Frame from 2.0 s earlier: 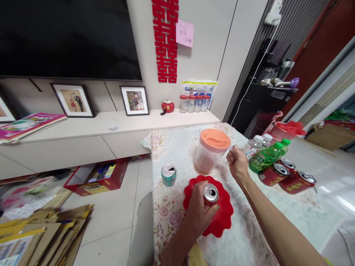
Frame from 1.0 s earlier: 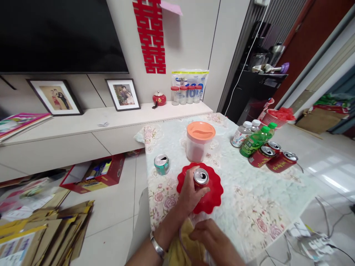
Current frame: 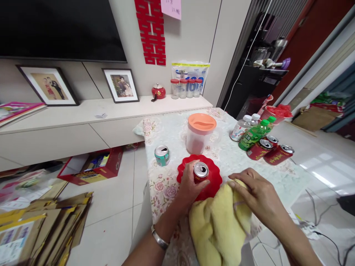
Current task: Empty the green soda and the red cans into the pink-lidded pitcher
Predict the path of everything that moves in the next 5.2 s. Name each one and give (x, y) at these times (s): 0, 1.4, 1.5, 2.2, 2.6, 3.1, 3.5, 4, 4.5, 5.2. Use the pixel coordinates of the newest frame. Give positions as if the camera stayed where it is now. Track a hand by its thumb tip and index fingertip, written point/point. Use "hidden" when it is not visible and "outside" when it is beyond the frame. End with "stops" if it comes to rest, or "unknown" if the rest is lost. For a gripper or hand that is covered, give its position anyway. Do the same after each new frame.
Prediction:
open red drink can: (201, 174) (200, 172) (199, 172) (200, 173) (206, 179) (206, 192) (213, 213) (202, 204) (205, 204) (208, 211)
yellow towel: (220, 224) (213, 225) (211, 224) (208, 223) (211, 227) (210, 230) (224, 232) (212, 234) (212, 231) (214, 239)
left hand: (206, 180)/(199, 161) (208, 177)/(199, 162) (208, 178)/(199, 162) (211, 179)/(200, 162) (217, 193)/(202, 166) (220, 206)/(205, 177) (232, 238)/(213, 191) (209, 214)/(193, 185) (209, 214)/(198, 187) (209, 220)/(198, 189)
right hand: (232, 180)/(229, 179) (211, 172)/(207, 166) (208, 173)/(204, 168) (212, 171)/(208, 166) (218, 172)/(212, 169) (220, 206)/(220, 192) (221, 189)/(211, 195) (220, 196)/(205, 189) (225, 206)/(215, 192) (219, 191)/(207, 196)

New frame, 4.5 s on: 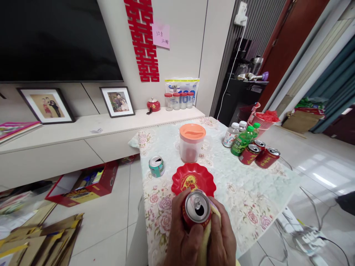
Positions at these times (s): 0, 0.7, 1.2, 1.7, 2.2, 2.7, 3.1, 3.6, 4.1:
open red drink can: (196, 211) (199, 218) (192, 209) (191, 211) (191, 213) (188, 209) (196, 218) (196, 211) (192, 213)
yellow towel: (205, 240) (208, 248) (200, 242) (209, 231) (204, 243) (201, 240) (209, 244) (205, 242) (208, 234)
left hand: (200, 221)/(189, 195) (198, 225)/(190, 197) (184, 216)/(182, 194) unknown
right hand: (216, 211)/(208, 199) (210, 197)/(200, 204) (211, 206)/(203, 199) (216, 211)/(210, 200) (204, 197)/(193, 202) (209, 210)/(201, 203) (209, 198)/(198, 198) (209, 201)/(200, 198) (215, 212)/(205, 203)

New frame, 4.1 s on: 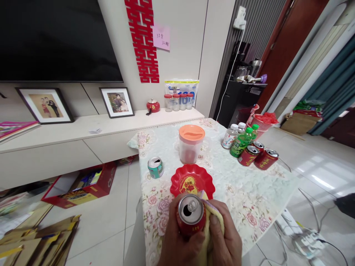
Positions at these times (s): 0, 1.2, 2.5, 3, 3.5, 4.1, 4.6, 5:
open red drink can: (190, 215) (190, 212) (188, 211) (197, 221) (189, 211) (197, 221) (186, 214) (196, 219)
yellow towel: (206, 236) (202, 241) (200, 244) (212, 246) (201, 243) (213, 241) (200, 247) (210, 243)
left hand: (202, 227)/(188, 200) (197, 225)/(185, 198) (197, 223)/(180, 197) (205, 240)/(193, 201) (192, 226)/(182, 195) (208, 243)/(191, 202) (196, 225)/(181, 197) (206, 235)/(190, 197)
right hand: (213, 213)/(204, 204) (212, 211)/(203, 206) (207, 210)/(198, 207) (208, 199)/(200, 208) (205, 209)/(196, 207) (210, 198)/(200, 205) (199, 209)/(192, 213) (218, 210)/(206, 206)

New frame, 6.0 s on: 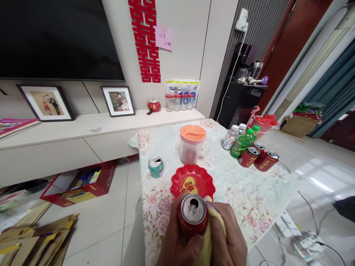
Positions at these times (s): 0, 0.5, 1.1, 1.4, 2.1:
open red drink can: (192, 216) (195, 222) (196, 222) (197, 225) hidden
yellow towel: (207, 240) (209, 253) (211, 244) (212, 251) (200, 235)
left hand: (199, 233)/(190, 197) (206, 236)/(189, 201) (204, 238)/(193, 203) (207, 241)/(191, 203) unknown
right hand: (214, 216)/(204, 206) (205, 203)/(195, 213) (217, 212)/(204, 201) (209, 205)/(195, 203) (206, 224)/(199, 201)

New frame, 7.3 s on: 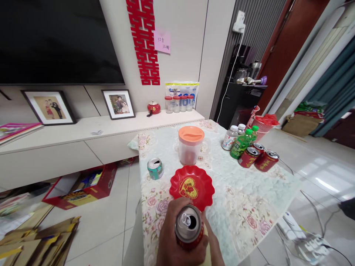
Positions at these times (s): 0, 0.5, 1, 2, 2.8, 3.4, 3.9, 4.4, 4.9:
open red drink can: (189, 228) (186, 225) (183, 223) (191, 230) (189, 226) (193, 235) (190, 231) (188, 223) (199, 236)
yellow towel: (206, 253) (201, 247) (202, 237) (214, 221) hidden hidden (209, 234) (212, 236) (216, 238)
left hand: (198, 227)/(188, 203) (193, 221)/(183, 202) (190, 220)/(175, 200) (214, 245)/(193, 206) (204, 238)/(188, 205) (208, 245)/(192, 211) (204, 243)/(186, 205) (206, 233)/(187, 206) (207, 251)/(195, 211)
right hand: (200, 228)/(196, 218) (200, 210)/(185, 215) (201, 211)/(189, 213) (212, 220)/(197, 208) unknown

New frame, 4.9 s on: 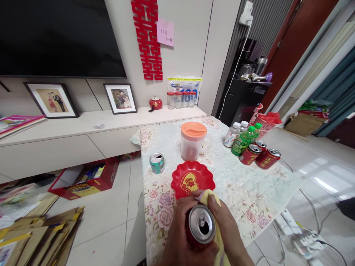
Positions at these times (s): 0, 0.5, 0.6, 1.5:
open red drink can: (200, 228) (195, 217) (193, 215) (197, 220)
yellow towel: (216, 231) (206, 256) (206, 256) (210, 259)
left hand: (208, 242)/(196, 204) (209, 225)/(193, 197) (207, 222)/(192, 196) (208, 228)/(197, 201)
right hand: (209, 194)/(195, 197) (208, 208)/(197, 206) (207, 212)/(200, 206) (212, 210)/(202, 204)

